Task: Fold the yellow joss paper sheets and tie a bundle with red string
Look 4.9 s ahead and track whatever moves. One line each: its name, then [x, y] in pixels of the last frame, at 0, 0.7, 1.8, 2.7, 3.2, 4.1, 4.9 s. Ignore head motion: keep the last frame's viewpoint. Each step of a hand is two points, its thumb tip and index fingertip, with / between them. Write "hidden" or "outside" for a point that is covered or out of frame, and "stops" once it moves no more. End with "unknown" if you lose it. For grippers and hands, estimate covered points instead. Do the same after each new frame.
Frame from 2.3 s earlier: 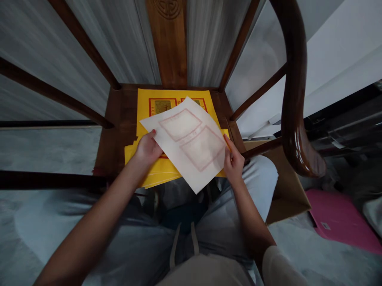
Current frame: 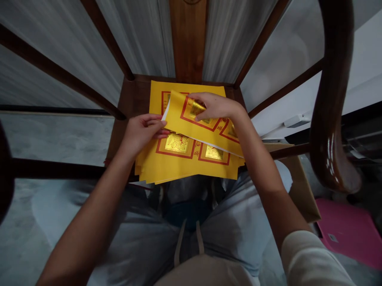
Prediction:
yellow joss paper sheet with white back: [214, 129] [214, 136] [216, 134] [218, 135] [218, 134] [216, 138] [214, 140]
left hand: [167, 123]/[164, 118] [173, 136]/[167, 131] [176, 144]/[169, 138] [177, 148]/[170, 138] [177, 146]/[169, 138] [174, 147]/[169, 140] [172, 146]/[171, 134]
right hand: [194, 119]/[183, 100] [196, 130]/[183, 112] [189, 151]/[182, 147] [191, 153]/[183, 153] [190, 152]/[185, 152] [189, 143]/[181, 137] [187, 146]/[181, 133]

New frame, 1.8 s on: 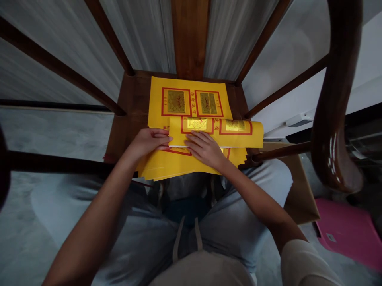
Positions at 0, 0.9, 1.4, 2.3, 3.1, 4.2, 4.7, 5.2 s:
yellow joss paper sheet with white back: [216, 132] [218, 133] [218, 132] [216, 136] [214, 138] [209, 137] [212, 136] [212, 130]
left hand: [176, 141]/[169, 135] [177, 146]/[170, 135] [177, 143]/[169, 135] [174, 145]/[169, 137] [172, 143]/[171, 131] [190, 136]/[191, 122] [202, 154]/[205, 136] [200, 149]/[202, 143]
right hand: [189, 149]/[182, 145] [191, 150]/[183, 151] [190, 150]/[185, 149] [189, 141]/[181, 134] [187, 144]/[182, 130] [222, 135]/[223, 124] [213, 140]/[214, 126] [211, 145]/[208, 144]

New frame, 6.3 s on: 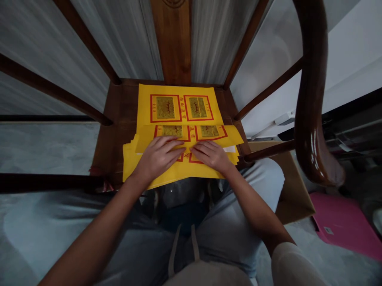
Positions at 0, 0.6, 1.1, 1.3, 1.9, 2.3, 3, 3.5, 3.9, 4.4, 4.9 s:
yellow joss paper sheet with white back: [191, 136] [192, 137] [191, 139] [191, 139] [193, 140] [193, 141] [193, 142] stops
left hand: [181, 154]/[184, 152] [178, 153]/[186, 151] [184, 159]/[187, 158] [187, 158]/[190, 157] [187, 158]/[193, 158] [187, 158]/[194, 158] [186, 156]/[191, 153] [178, 146]/[180, 132] [179, 147]/[181, 133] [195, 161]/[200, 157] [194, 160]/[200, 158]
right hand: [196, 154]/[190, 152] [203, 152]/[196, 150] [197, 155]/[197, 158] [197, 156]/[197, 158] [199, 157]/[198, 158] [200, 157]/[197, 160] [207, 155]/[204, 144] [207, 160]/[205, 150] [207, 162]/[203, 155] [207, 162]/[203, 158] [212, 163]/[207, 161]

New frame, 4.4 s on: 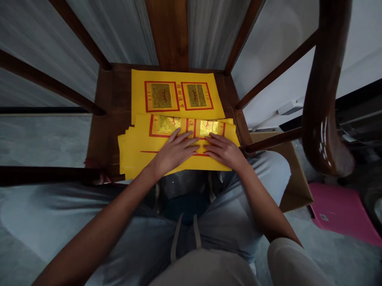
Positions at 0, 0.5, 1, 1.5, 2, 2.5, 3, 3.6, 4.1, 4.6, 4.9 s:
left hand: [193, 152]/[200, 148] [193, 151]/[199, 149] [192, 148]/[198, 145] [193, 148]/[197, 145] [193, 148]/[196, 146] [186, 148]/[195, 146] [188, 148]/[191, 147] [183, 145]/[188, 147] [176, 145]/[180, 144] [176, 144]/[179, 143] [170, 141]/[171, 140]
right hand: [206, 153]/[203, 149] [212, 154]/[206, 152] [212, 151]/[208, 144] [208, 150]/[204, 144] [210, 146]/[206, 143] [212, 147]/[204, 145] [213, 149]/[205, 147] [210, 146]/[207, 146] [211, 143]/[209, 143] [208, 144]/[206, 146] [210, 145]/[207, 146]

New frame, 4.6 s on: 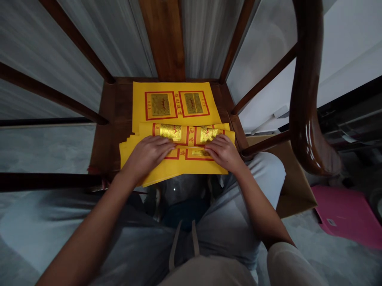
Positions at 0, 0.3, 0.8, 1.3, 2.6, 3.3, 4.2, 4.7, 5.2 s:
yellow joss paper sheet with white back: [191, 135] [193, 136] [192, 136] [191, 140] [191, 137] [191, 138] [193, 137] [192, 141] [192, 143]
left hand: [174, 150]/[177, 149] [168, 148]/[169, 146] [165, 148]/[167, 149] [162, 155]/[164, 155] [182, 156]/[185, 153] [181, 156]/[187, 156] [177, 156]/[185, 153] [175, 159]/[181, 159] [180, 155]/[186, 150]
right hand: [205, 149]/[203, 151] [206, 150]/[204, 151] [206, 151]/[204, 152] [206, 159]/[201, 159] [207, 158]/[201, 155] [207, 157]/[202, 155] [209, 154]/[206, 153] [207, 157]/[204, 159] [205, 159]/[203, 161]

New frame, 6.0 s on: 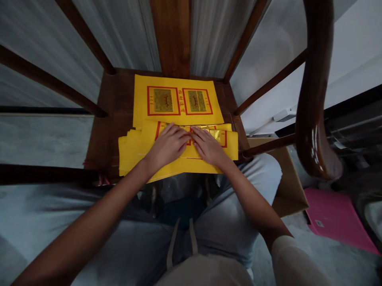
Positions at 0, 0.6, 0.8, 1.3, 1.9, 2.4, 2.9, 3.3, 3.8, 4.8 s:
yellow joss paper sheet with white back: [190, 140] [193, 142] [193, 142] [194, 141] [191, 142] [194, 140] [200, 138] [208, 120] hidden hidden
stack of folded yellow joss papers: [184, 165] [184, 165] [184, 165] [184, 165] [184, 165] [184, 165] [177, 150] [180, 115] [182, 125] [181, 125]
left hand: [186, 144]/[192, 143] [186, 145]/[185, 128] [183, 147]/[181, 129] [175, 148]/[162, 126] [192, 176]/[199, 158] [192, 169]/[199, 163] [199, 172]/[204, 161] [194, 155]/[201, 151] [186, 148]/[194, 141] [166, 133]/[169, 120]
right hand: [194, 144]/[187, 135] [205, 144]/[202, 130] [211, 145]/[215, 130] [213, 144]/[223, 129] [199, 137]/[198, 129] [186, 128]/[198, 130] [202, 136]/[200, 134] [213, 119]/[213, 118] [200, 127]/[199, 120] [205, 132]/[201, 121]

